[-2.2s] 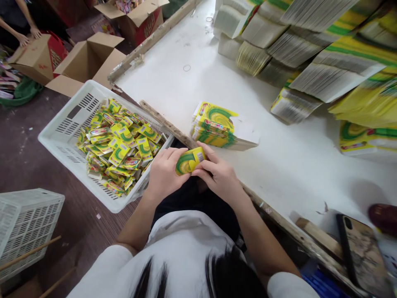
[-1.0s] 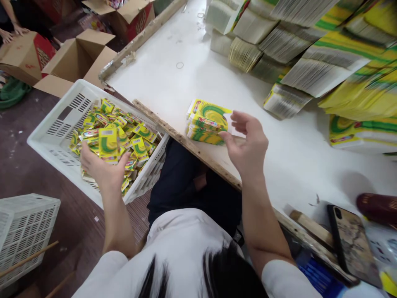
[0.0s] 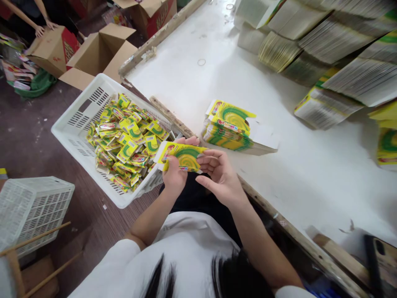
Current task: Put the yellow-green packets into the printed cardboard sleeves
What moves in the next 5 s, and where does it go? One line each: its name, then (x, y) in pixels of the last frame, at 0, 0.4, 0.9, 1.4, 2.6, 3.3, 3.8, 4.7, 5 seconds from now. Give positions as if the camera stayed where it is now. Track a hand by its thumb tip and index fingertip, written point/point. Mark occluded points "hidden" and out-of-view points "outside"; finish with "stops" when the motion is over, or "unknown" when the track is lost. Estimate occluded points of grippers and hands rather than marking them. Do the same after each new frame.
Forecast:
yellow-green cardboard sleeve: (184, 157) (179, 166) (202, 157) (205, 175) (200, 164) hidden hidden hidden hidden
yellow-green cardboard sleeve: (233, 118) (233, 118) (233, 118) (233, 118) (233, 118) (232, 118) (187, 159) (175, 161) (190, 159)
left hand: (170, 156)/(183, 141) (164, 155)/(178, 154) (186, 169)/(165, 136) (212, 187)/(209, 156) (207, 177)/(197, 156) (180, 162)/(172, 147) (176, 157)/(190, 144) (158, 156)/(182, 154) (180, 166)/(190, 152)
right hand: (195, 177)/(204, 156) (181, 186)/(188, 162) (218, 165)/(205, 161) (208, 167)/(209, 143) (206, 171)/(198, 167) (240, 135)/(248, 119) (193, 175)/(201, 162) (182, 188)/(183, 179) (187, 177)/(198, 162)

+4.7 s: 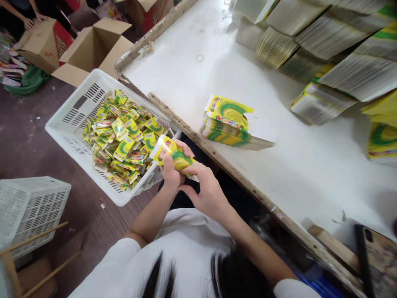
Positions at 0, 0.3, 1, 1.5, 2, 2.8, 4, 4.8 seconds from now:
yellow-green cardboard sleeve: (176, 156) (190, 154) (194, 158) (200, 164) (206, 171) (197, 162) (118, 159) (118, 159)
yellow-green cardboard sleeve: (231, 112) (231, 112) (231, 112) (231, 112) (231, 112) (231, 112) (231, 112) (189, 163)
left hand: (158, 151)/(182, 149) (180, 161)/(190, 148) (183, 151)/(187, 156) (213, 185)/(204, 150) (216, 183)/(213, 155) (204, 171)/(196, 150) (178, 160)/(170, 143) unknown
right hand: (182, 183)/(183, 174) (187, 172)/(198, 157) (200, 167)/(197, 167) (207, 170)/(194, 167) (208, 160)/(204, 145) (202, 170)/(191, 164) (240, 131)/(245, 115) (193, 172)/(203, 158)

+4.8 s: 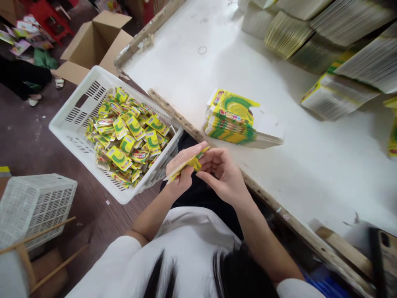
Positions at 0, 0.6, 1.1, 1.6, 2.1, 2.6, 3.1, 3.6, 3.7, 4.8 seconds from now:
yellow-green cardboard sleeve: (189, 163) (186, 162) (176, 153) (186, 158) (178, 161) (190, 156) (199, 164) (207, 170) (205, 169) (201, 157)
right hand: (194, 172)/(204, 158) (194, 174)/(207, 156) (183, 181)/(195, 151) (193, 171)/(203, 147) (187, 178)/(193, 146) (192, 170)/(193, 155) (215, 166)/(200, 161) (205, 161)/(199, 142) (206, 160)/(200, 140) (209, 164)/(200, 158)

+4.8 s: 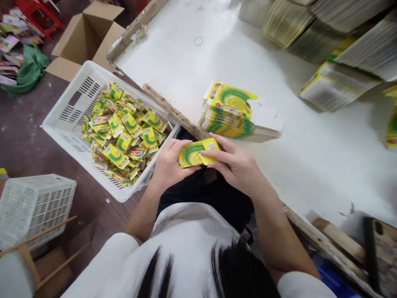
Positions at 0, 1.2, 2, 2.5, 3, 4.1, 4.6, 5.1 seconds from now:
yellow-green cardboard sleeve: (233, 99) (183, 152) (173, 158) (192, 154) (199, 166) (204, 166) (209, 167) (197, 159)
left hand: (203, 166)/(194, 145) (177, 149)/(185, 133) (147, 153)/(178, 147) (182, 158)/(164, 129) (213, 183)/(206, 157) (209, 173)/(198, 148) (206, 169)/(203, 151) (199, 172)/(199, 150)
right hand: (207, 160)/(198, 154) (195, 165)/(203, 149) (180, 178)/(181, 157) (212, 159)/(198, 154) (206, 175)/(196, 166) (206, 164)/(205, 139) (209, 165)/(212, 136) (205, 167)/(194, 161)

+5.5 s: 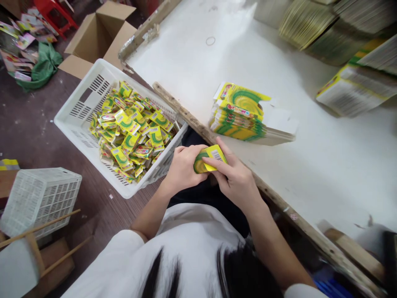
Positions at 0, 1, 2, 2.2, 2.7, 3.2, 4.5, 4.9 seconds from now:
yellow-green cardboard sleeve: (244, 101) (244, 101) (189, 148) (190, 157) (178, 150) (205, 153) (205, 159) (207, 161)
left hand: (207, 172)/(209, 151) (206, 169)/(205, 145) (179, 143)/(202, 129) (191, 161)/(206, 144) (166, 143)/(184, 141) (179, 156)/(175, 134) (203, 169)/(200, 150) (209, 173)/(204, 151)
right hand: (214, 168)/(202, 160) (209, 164)/(218, 135) (200, 163)/(211, 150) (200, 163)/(212, 152) (184, 176)/(193, 148) (224, 160)/(214, 154) (211, 166)/(199, 155) (207, 171)/(202, 156)

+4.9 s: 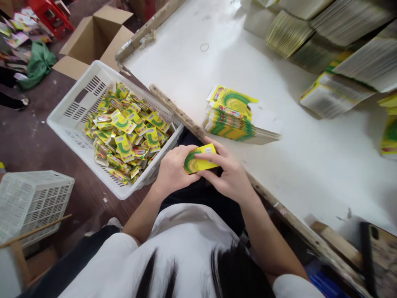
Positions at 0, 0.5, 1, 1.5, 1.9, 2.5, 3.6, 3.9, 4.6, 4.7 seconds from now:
yellow-green cardboard sleeve: (234, 103) (233, 101) (192, 149) (182, 154) (194, 148) (205, 161) (212, 164) (212, 158) (141, 128) (129, 130)
left hand: (203, 172)/(199, 150) (178, 149)/(159, 127) (186, 147)/(196, 129) (178, 145)/(190, 134) (182, 150)/(190, 140) (214, 173)/(205, 147) (217, 177)/(212, 147) (207, 169)/(202, 147) (161, 143)/(133, 126) (155, 141)/(124, 124)
right hand: (201, 169)/(196, 154) (242, 118)/(249, 103) (200, 167)/(210, 163) (193, 182)/(197, 163) (197, 166)/(201, 155) (214, 167)/(227, 147) (206, 178)/(214, 136) (217, 162)/(206, 145) (241, 126)/(267, 94) (246, 118)/(269, 90)

